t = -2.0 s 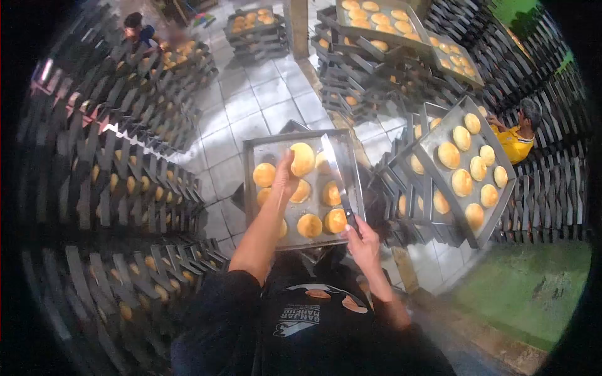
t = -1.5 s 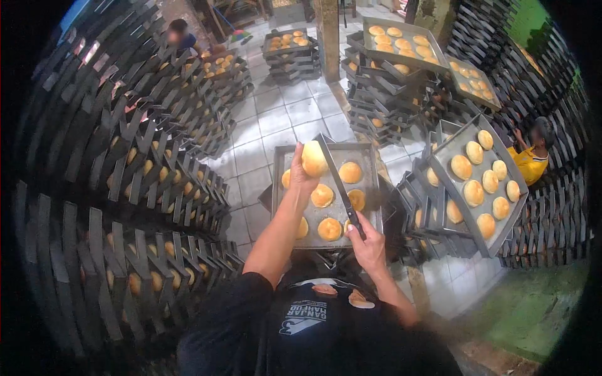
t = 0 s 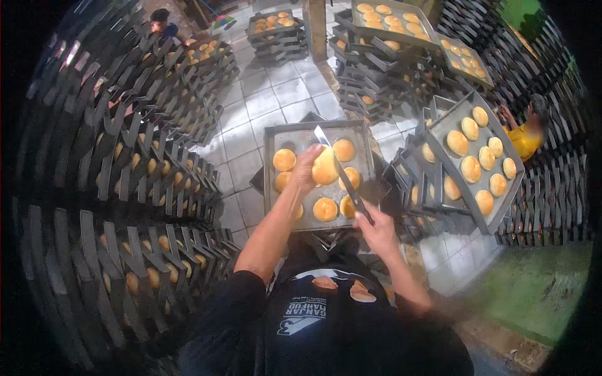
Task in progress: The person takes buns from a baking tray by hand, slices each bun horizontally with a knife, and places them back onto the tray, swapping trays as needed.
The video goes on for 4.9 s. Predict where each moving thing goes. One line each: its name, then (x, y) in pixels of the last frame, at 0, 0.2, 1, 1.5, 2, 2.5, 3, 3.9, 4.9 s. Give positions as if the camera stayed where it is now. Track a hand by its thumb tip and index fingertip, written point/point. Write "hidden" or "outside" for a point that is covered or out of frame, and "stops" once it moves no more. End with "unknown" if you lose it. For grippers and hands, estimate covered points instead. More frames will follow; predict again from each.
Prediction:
long knife with black handle: (342, 175) (343, 159) (343, 168) (339, 178) (328, 178) (331, 202) (350, 258) (334, 353) (451, 327)
metal baking tray of nine buns: (388, 286) (388, 286) (388, 286) (388, 286) (388, 286) (388, 286) (388, 286) (381, 302) (390, 287)
round golden bun: (325, 165) (331, 162) (326, 156) (324, 156) (322, 155) (312, 145) (320, 152) stops
round golden bun: hidden hidden hidden hidden hidden hidden (370, 319) (370, 319) (402, 301)
round golden bun: hidden hidden hidden hidden hidden hidden (385, 324) (385, 324) (429, 281)
round golden bun: hidden hidden hidden hidden hidden hidden (357, 312) (357, 312) (379, 320)
round golden bun: hidden hidden hidden hidden hidden hidden (375, 283) (375, 283) (339, 281)
left hand: (319, 145)/(326, 147) (319, 142)/(330, 142) (320, 143)/(323, 139) (314, 141)/(319, 142) (305, 142)/(317, 143) (295, 132)/(305, 134) (322, 161)/(317, 152) (380, 277)/(377, 266) (323, 276)/(322, 268)
right hand: (358, 215)/(359, 202) (356, 192)/(355, 180) (353, 197)/(353, 183) (346, 205)/(348, 195) (333, 203)/(335, 194) (331, 227)/(335, 219) (342, 286)/(349, 280) (322, 356)/(319, 358) (417, 348)/(424, 342)

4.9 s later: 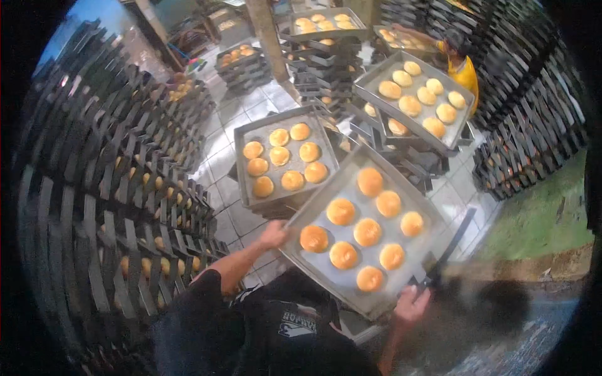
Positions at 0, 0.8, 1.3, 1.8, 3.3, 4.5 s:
long knife with black handle: (447, 252) (336, 162) (326, 147) (332, 125) (277, 108) (278, 117)
metal baking tray of nine buns: (364, 230) (282, 152) (276, 146) stops
round golden bun: (391, 256) (307, 157) (302, 157) (299, 150) (269, 116) (265, 109)
round golden bun: (411, 224) (314, 130) stops
round golden bun: (370, 278) (298, 182) (286, 174) stops
round golden bun: (343, 255) (271, 169) (258, 159) stops
round golden bun: (314, 239) (243, 162) (240, 156) stops
left hand: (292, 229)/(293, 226) (225, 153)/(224, 160) (294, 143)/(291, 138) (305, 145)/(295, 142) (258, 104)/(269, 105) (259, 102)/(266, 104)
right hand: (414, 287)/(423, 283) (319, 202)/(323, 202) (315, 183)/(318, 181) (332, 162)/(334, 160) (285, 137)/(291, 128) (287, 140)/(290, 132)

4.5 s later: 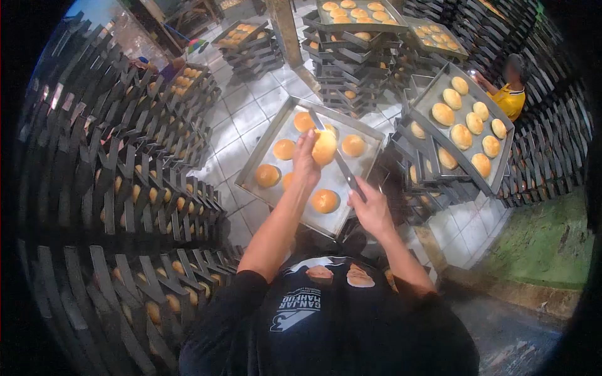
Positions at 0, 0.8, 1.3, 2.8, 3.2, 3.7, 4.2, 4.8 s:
long knife with black handle: (339, 158) (344, 170) (353, 195) (344, 151) (344, 165) (350, 164) (353, 154) (348, 170)
round golden bun: (324, 148) (339, 158) (346, 165) (346, 178) stops
round golden bun: (353, 145) (353, 145) (353, 145) (319, 133) (319, 140) (324, 143) (341, 163) (331, 150)
left hand: (310, 132)/(314, 129) (335, 144)/(334, 140) (343, 149)/(342, 149) (302, 119)/(314, 119) (300, 125)/(315, 125) (312, 127)/(321, 123) (343, 150)/(343, 138) (329, 135)/(332, 128)
right hand: (352, 193)/(352, 178) (354, 199)/(356, 184) (359, 219)/(361, 210) (356, 192)/(359, 176) (359, 209)/(363, 192) (363, 207)/(365, 191) (363, 195)/(364, 179) (363, 209)/(364, 194)

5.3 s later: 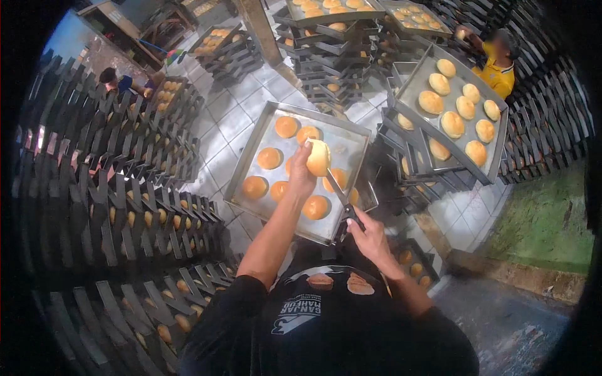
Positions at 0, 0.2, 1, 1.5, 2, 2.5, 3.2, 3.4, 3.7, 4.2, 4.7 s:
long knife with black handle: (337, 188) (338, 173) (379, 210) (357, 182) (326, 176) (310, 186) (314, 176) (316, 193) (315, 188) (317, 201) (319, 202)
round golden bun: (318, 157) (333, 160) (344, 144) stops
round golden bun: (315, 207) (315, 207) (315, 207) (316, 208) (301, 191) (282, 174) (307, 187) (290, 185) (304, 190) (294, 186) (306, 187)
left hand: (308, 144)/(313, 139) (323, 146)/(331, 146) (323, 136)/(320, 137) (321, 209)/(309, 197) (295, 183)/(301, 176) (262, 165)/(276, 158) (300, 172)/(303, 166) (286, 169)/(289, 163) (301, 175)/(306, 167) (292, 169)/(295, 161) (300, 173)/(305, 168)
right hand: (350, 222)/(350, 205) (346, 198)/(347, 184) (390, 247)/(391, 241) (375, 218)/(373, 209) (344, 212)/(344, 198) (332, 222)/(331, 206) (335, 213)/(333, 197) (340, 227)/(337, 212) (336, 219)/(331, 203) (342, 232)/(340, 216) (341, 232)/(340, 220)

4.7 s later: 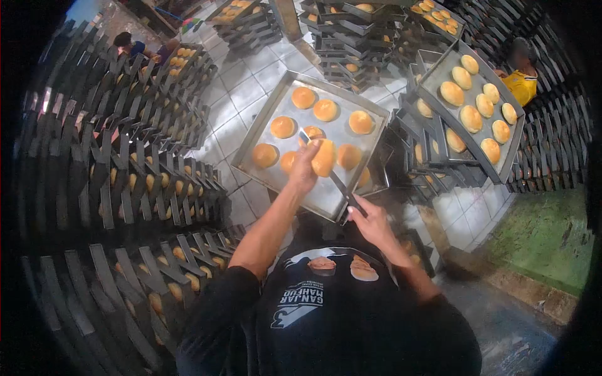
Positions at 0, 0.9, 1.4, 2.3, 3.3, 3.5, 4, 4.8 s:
long knife with black handle: (333, 175) (364, 200) (333, 159) (316, 142) (325, 158) (321, 151) (320, 161) (315, 157)
round golden bun: (323, 157) (326, 195) stops
round golden bun: (290, 162) (294, 163) (301, 159) (300, 145) (302, 153) (307, 151) (293, 144) (297, 141)
left hand: (317, 142)/(323, 138) (294, 159)/(281, 157) (303, 155)/(298, 148) (281, 130)/(292, 125) (295, 133)/(299, 130) (302, 133)/(305, 129) (285, 126)/(289, 122) (274, 128)/(290, 122)
right hand: (353, 209)/(352, 196) (380, 233)/(377, 238) (352, 196)/(349, 186) (339, 183)/(340, 170) (354, 189)/(349, 176) (350, 183)/(345, 169) (347, 191)/(344, 177) (337, 188)/(336, 175)

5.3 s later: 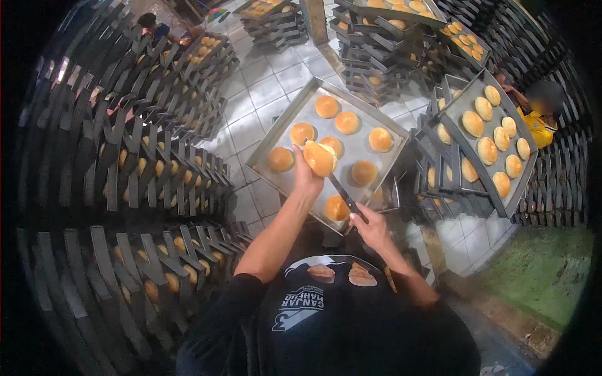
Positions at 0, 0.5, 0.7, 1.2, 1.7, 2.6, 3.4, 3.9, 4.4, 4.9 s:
long knife with black handle: (337, 185) (344, 211) (360, 219) (347, 202) (320, 165) (323, 167) (326, 174) (327, 173) (317, 172) (309, 188)
round golden bun: (319, 158) (308, 176) (309, 185) stops
round golden bun: (280, 159) (280, 159) (280, 159) (285, 158) (285, 152) (290, 146) (299, 152) (316, 162) (310, 159) (286, 158)
left hand: (292, 146)/(317, 141) (287, 158)/(303, 161) (302, 165)/(302, 172) (292, 160)/(278, 156) (260, 140)/(280, 137) (271, 130)/(291, 128) (286, 132)/(299, 133) (306, 142)/(317, 142) (295, 140)/(308, 140) (266, 141)/(280, 143)
right hand: (353, 213)/(355, 200) (367, 245)/(365, 238) (374, 248)/(371, 243) (362, 236)/(360, 227) (339, 203)/(339, 188) (346, 210)/(347, 193) (347, 210)/(349, 193) (345, 206)/(343, 192) (332, 199)/(331, 186) (325, 210)/(324, 198)

